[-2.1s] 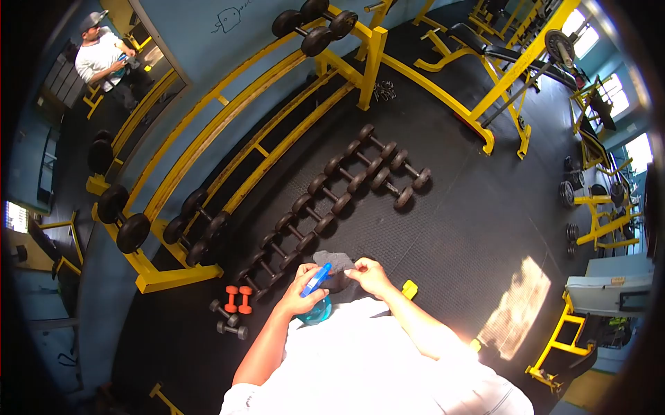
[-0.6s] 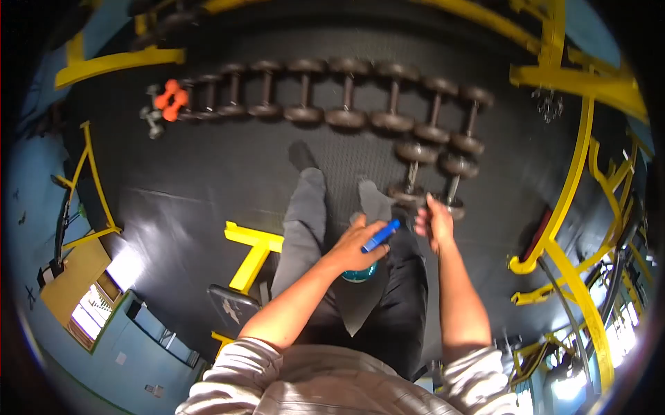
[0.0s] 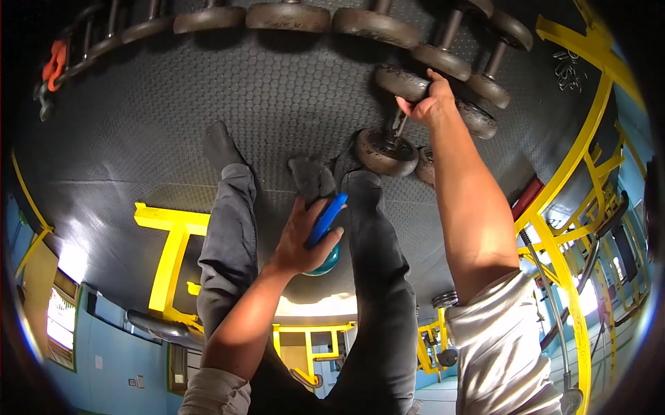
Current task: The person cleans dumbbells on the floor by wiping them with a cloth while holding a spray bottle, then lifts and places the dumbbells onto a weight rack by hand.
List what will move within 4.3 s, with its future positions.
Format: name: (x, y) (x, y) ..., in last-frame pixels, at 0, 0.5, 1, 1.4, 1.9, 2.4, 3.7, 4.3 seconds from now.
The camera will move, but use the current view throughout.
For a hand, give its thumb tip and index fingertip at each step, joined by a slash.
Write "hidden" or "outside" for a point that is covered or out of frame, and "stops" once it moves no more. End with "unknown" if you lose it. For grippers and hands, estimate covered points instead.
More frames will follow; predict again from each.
blue spray bottle: (323, 243) (251, 216) (227, 204) (240, 241) (308, 334) (341, 254) (262, 242) (250, 234)
gray and blue cloth: (313, 179) (225, 141) (191, 138) (232, 152) (321, 224) (439, 208) (331, 96) (352, 90)
dark metal dumbbell: (396, 122) (371, 131) (293, 135) (326, 130) (316, 124) stops
left hand: (338, 233)/(335, 201) (260, 196)/(254, 163) (229, 185)/(217, 154) (247, 217)/(244, 180) (328, 328)/(334, 295) (345, 232)/(339, 214) (263, 233)/(255, 212) (250, 225)/(241, 204)
right hand: (424, 69)/(414, 79) (372, 132)/(377, 126) (302, 173)/(307, 143) (356, 163)/(349, 127) (332, 233)/(322, 228) (451, 234)/(451, 212) (300, 133)/(316, 112) (353, 117)/(379, 103)

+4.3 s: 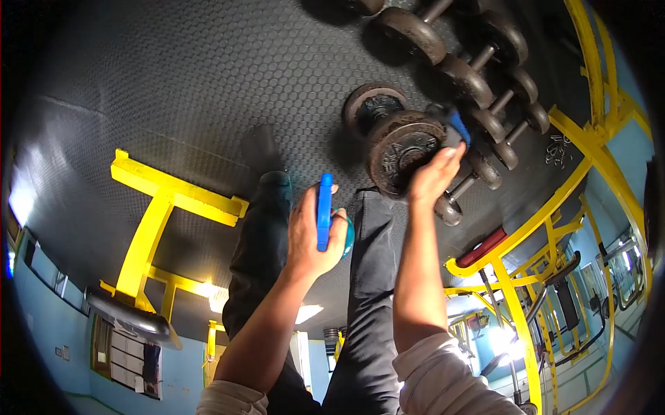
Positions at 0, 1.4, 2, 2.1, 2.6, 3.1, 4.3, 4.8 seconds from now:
blue spray bottle: (331, 224) (319, 207) (291, 197) (290, 197) (247, 193) (266, 191) (228, 181) (271, 196)
gray and blue cloth: (450, 127) (353, 201) (360, 164) (361, 162) (365, 138) (383, 208) (319, 144) (353, 119)
left hand: (334, 214)/(329, 189) (322, 193)/(307, 169) (295, 187)/(276, 160) (293, 187)/(273, 160) (249, 181)/(224, 159) (269, 179)/(244, 154) (235, 175)/(218, 152) (278, 189)/(263, 160)
right hand: (450, 149)/(459, 143) (398, 186)/(380, 171) (430, 75)/(407, 122) (417, 71)/(404, 116) (350, 204)/(358, 195) (409, 191)/(397, 185) (335, 174)/(338, 152) (369, 153)/(365, 134)

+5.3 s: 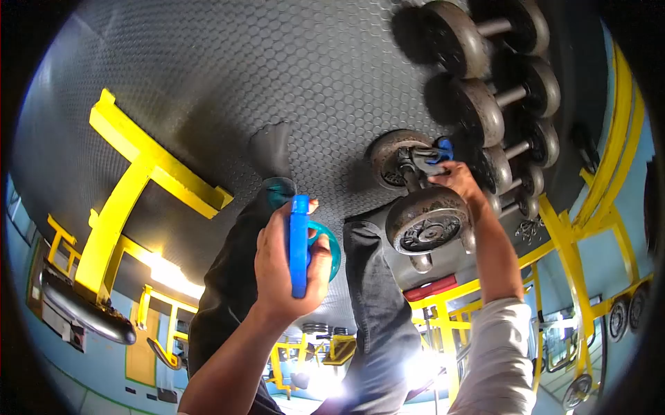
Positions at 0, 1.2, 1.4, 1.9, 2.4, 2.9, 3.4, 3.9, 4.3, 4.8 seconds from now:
blue spray bottle: (311, 250) (315, 234) (318, 233) (312, 240) (347, 275) (332, 279) (308, 286) (269, 291) (304, 344) (358, 252)
gray and blue cloth: (434, 155) (440, 152) (384, 200) (397, 122) (475, 190) (421, 266) (354, 223) (371, 205) (374, 198) (376, 193)
dark metal dumbbell: (417, 192) (417, 192) (417, 192) (417, 192) (416, 195) (397, 204) (352, 175) (314, 176) (327, 144) (315, 140)
left hand: (321, 247)/(305, 205) (323, 236)/(308, 187) (325, 236)/(310, 190) (305, 224)/(290, 191) (355, 268)/(358, 234) (336, 269)/(332, 239) (308, 277)/(296, 254) (278, 281)/(268, 255) (322, 347)/(330, 334) (371, 245)/(369, 227)
right hand: (433, 180)/(435, 169) (430, 177)/(423, 167) (406, 190)/(405, 181) (401, 124)/(399, 112) (468, 208)/(475, 200) (415, 232)/(420, 213) (299, 195)/(334, 186) (384, 214)/(404, 205) (371, 167)/(395, 158) (404, 165)/(386, 161)

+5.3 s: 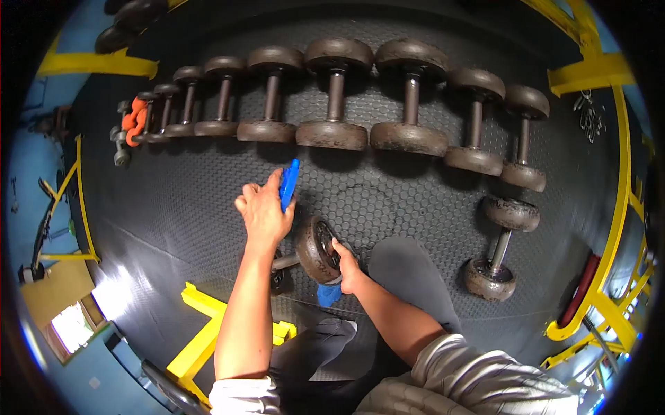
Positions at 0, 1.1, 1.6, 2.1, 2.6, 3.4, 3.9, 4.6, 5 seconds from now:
blue spray bottle: (285, 197) (283, 209) (250, 255) (250, 303) outside (250, 403) (311, 382) (278, 379) (259, 380)
gray and blue cloth: (330, 292) (323, 289) (357, 245) (363, 260) (369, 275) (292, 282) (373, 340) (291, 275) (310, 308)
dark metal dumbbell: (302, 257) (295, 255) (304, 271) (317, 297) stops
left hand: (293, 202)/(280, 174) (293, 211)/(278, 208) (255, 255)/(253, 252) (255, 307)/(242, 303) outside (233, 397)/(209, 380) (318, 376)/(316, 364) (272, 373)/(256, 353) (247, 375)/(228, 356)
right hand: (335, 239)/(324, 250) (334, 242)/(326, 257) (327, 270)/(348, 255) (362, 275)/(375, 248) (370, 307)/(380, 268) (309, 302)/(295, 285) (401, 341)/(381, 317) (353, 313)/(309, 295) (340, 334)/(312, 335)

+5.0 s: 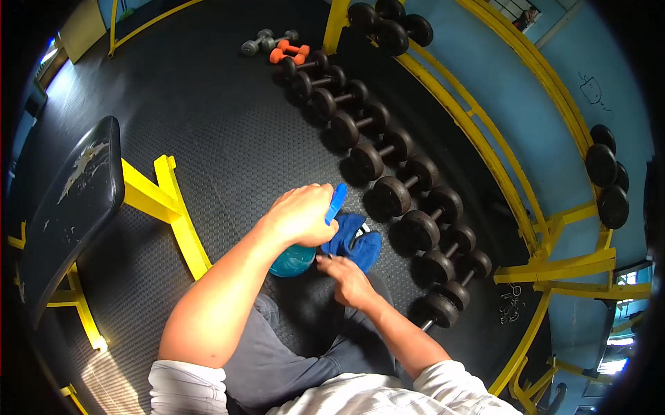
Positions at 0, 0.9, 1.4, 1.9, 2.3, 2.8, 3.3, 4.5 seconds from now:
blue spray bottle: (303, 244) (301, 255) (299, 239) (299, 234) (293, 240) (300, 236) (307, 243) (289, 231)
gray and blue cloth: (353, 243) (383, 244) (340, 249) (380, 259) (355, 246) (351, 284) (416, 295) hidden
left hand: (328, 223)/(320, 202) (325, 232)/(317, 217) (321, 214)/(313, 196) (323, 212)/(317, 192) (320, 218)/(315, 197) (327, 220)/(326, 199) (328, 235)/(333, 210) (306, 233)/(303, 212)
right hand: (341, 281)/(324, 265) (332, 217)/(345, 213) (297, 272)/(295, 261) (351, 258)/(363, 252) (356, 270)/(363, 261) (388, 256)/(374, 254) (414, 281)/(426, 282) (354, 225)/(365, 234)

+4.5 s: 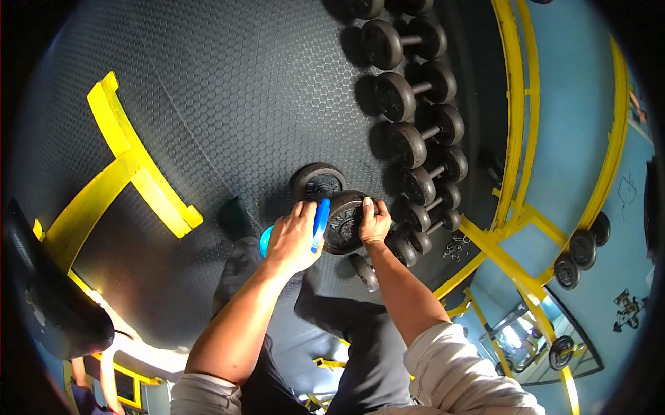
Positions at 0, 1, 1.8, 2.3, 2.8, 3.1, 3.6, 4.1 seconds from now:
blue spray bottle: (296, 233) (307, 252) (338, 366) hidden hidden hidden hidden hidden
dark metal dumbbell: (332, 207) (325, 224) (351, 246) (555, 270) hidden hidden hidden hidden
left hand: (317, 237)/(314, 206) (316, 255)/(304, 226) (345, 360)/(339, 331) unknown
right hand: (363, 199)/(369, 200) (312, 226)/(310, 227) (344, 231)/(350, 237) (558, 253)/(556, 255) unknown

